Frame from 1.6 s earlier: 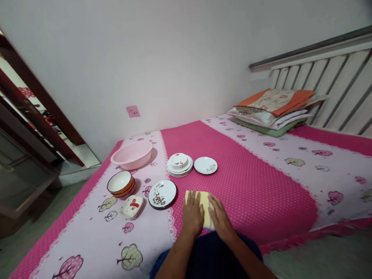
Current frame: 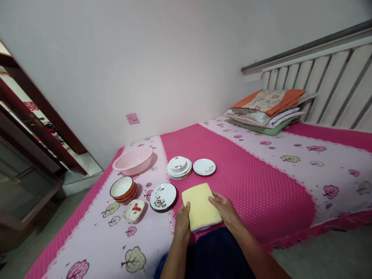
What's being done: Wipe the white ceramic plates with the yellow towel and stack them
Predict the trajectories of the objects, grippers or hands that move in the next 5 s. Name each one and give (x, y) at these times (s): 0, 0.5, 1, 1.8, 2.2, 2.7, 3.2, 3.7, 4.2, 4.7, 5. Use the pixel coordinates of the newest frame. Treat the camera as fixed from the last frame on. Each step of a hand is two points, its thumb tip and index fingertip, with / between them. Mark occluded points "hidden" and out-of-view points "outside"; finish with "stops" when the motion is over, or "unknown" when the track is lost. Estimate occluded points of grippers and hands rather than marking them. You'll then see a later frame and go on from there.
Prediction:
left hand: (190, 200)/(195, 201) (196, 204)/(193, 193) (194, 204)/(192, 194) (195, 203)/(193, 195) (199, 214)/(200, 205) (198, 213)/(200, 206) (200, 223)/(201, 206) (197, 213)/(200, 205) (195, 210)/(199, 204) stops
right hand: (209, 197)/(206, 192) (200, 201)/(195, 192) (210, 197)/(207, 190) (209, 211)/(205, 211) (209, 207)/(207, 209) (208, 216)/(202, 213) (210, 213)/(204, 211) (209, 217)/(204, 215) (201, 221)/(194, 217) (201, 223)/(196, 224) (203, 226)/(198, 229)

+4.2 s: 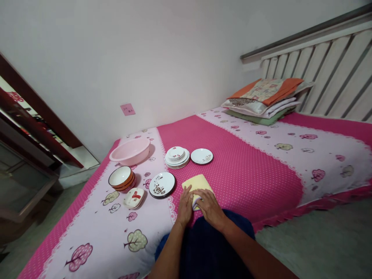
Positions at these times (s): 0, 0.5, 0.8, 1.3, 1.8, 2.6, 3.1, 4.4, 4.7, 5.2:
left hand: (193, 195)/(197, 190) (193, 196)/(197, 191) (193, 197)/(196, 191) (195, 208)/(193, 198) (192, 207)/(194, 196) (200, 200)/(202, 196) (199, 196)/(201, 198) (195, 188)/(198, 183) (202, 193)/(200, 182) (202, 194)/(199, 183)
right hand: (199, 204)/(192, 201) (199, 207)/(194, 208) (200, 209)/(196, 211) (219, 199)/(214, 192) (215, 198)/(209, 194) (213, 194)/(212, 192) (210, 204)/(202, 200) (222, 189)/(216, 188) (204, 187)/(199, 179) (204, 189)/(200, 181)

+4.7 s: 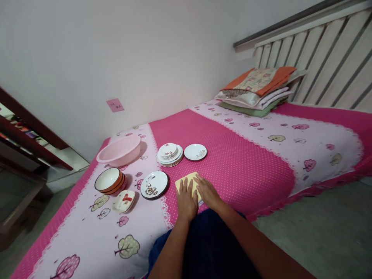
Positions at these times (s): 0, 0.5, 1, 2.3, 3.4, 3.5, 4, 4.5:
yellow towel: (189, 189) (190, 190) (193, 190) (179, 170) stops
left hand: (196, 191)/(194, 180) (196, 193)/(193, 181) (194, 193)/(191, 181) (165, 168)/(167, 169) (146, 192)/(144, 192) (145, 192)/(143, 192) (142, 188)/(138, 187) (146, 186)/(142, 177)
right hand: (198, 185)/(192, 177) (198, 187)/(193, 179) (193, 178)/(192, 174) (182, 167)/(180, 166) (184, 167)/(185, 166) (184, 168)/(184, 166) stops

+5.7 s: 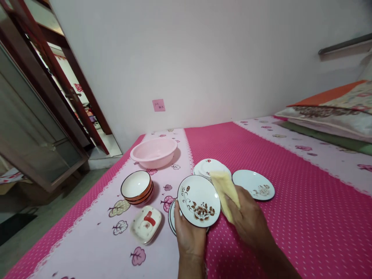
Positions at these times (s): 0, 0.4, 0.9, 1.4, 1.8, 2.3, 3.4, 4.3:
yellow towel: (225, 194) (219, 193) (206, 213) (261, 196) (243, 188) (219, 194) (223, 202) (274, 186)
white plate with brown flowers: (199, 201) (211, 207) (208, 204) (205, 206) (211, 206) (215, 218) (210, 213) (207, 207)
left hand: (179, 201)/(185, 192) (192, 203)/(200, 193) (191, 204)/(204, 194) (182, 201)/(190, 192) (186, 203)/(195, 193) (193, 204)/(205, 193) (193, 204)/(201, 195) (193, 203)/(196, 194)
right hand: (229, 196)/(224, 188) (222, 202)/(216, 187) (221, 225)/(202, 218) (257, 198)/(250, 204) (255, 194)/(244, 180) (223, 210)/(206, 198) (214, 210)/(200, 195) (277, 184)/(274, 174)

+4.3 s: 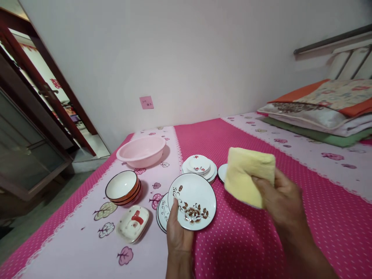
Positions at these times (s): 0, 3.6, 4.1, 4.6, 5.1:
yellow towel: (249, 177) (197, 193) (176, 224) (193, 192) (218, 186)
white plate with brown flowers: (192, 201) (183, 214) (178, 205) (184, 202) (190, 200)
left hand: (179, 199)/(182, 190) (170, 197)/(181, 187) (176, 213)/(182, 205) unknown
right hand: (250, 175)/(249, 166) (204, 207)/(188, 192) (184, 253)/(160, 244) (199, 207)/(191, 186) (222, 178)/(218, 175)

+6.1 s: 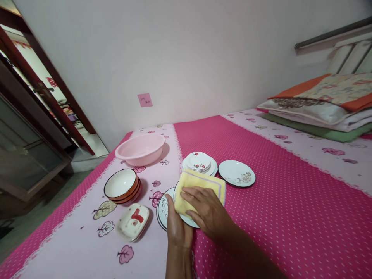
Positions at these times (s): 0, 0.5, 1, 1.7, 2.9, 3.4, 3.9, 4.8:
yellow towel: (199, 195) (209, 193) (210, 198) (210, 201) (222, 222) (231, 222) stops
white plate with brown flowers: (192, 204) (199, 207) (197, 209) (191, 189) (175, 195) (202, 191) (208, 182) (243, 167)
left hand: (169, 193)/(184, 184) (182, 190)/(194, 184) (186, 193)/(192, 188) (175, 190)/(176, 185) (160, 194)/(163, 186) (182, 190)/(184, 183) (195, 194)/(190, 184) (181, 189)/(184, 182)
right hand: (190, 210)/(180, 196) (206, 185)/(208, 170) (200, 194)/(205, 173) (203, 187)/(203, 184) (207, 202)/(206, 185) (218, 182)/(219, 189) (224, 178)/(227, 187) (257, 174)/(259, 168)

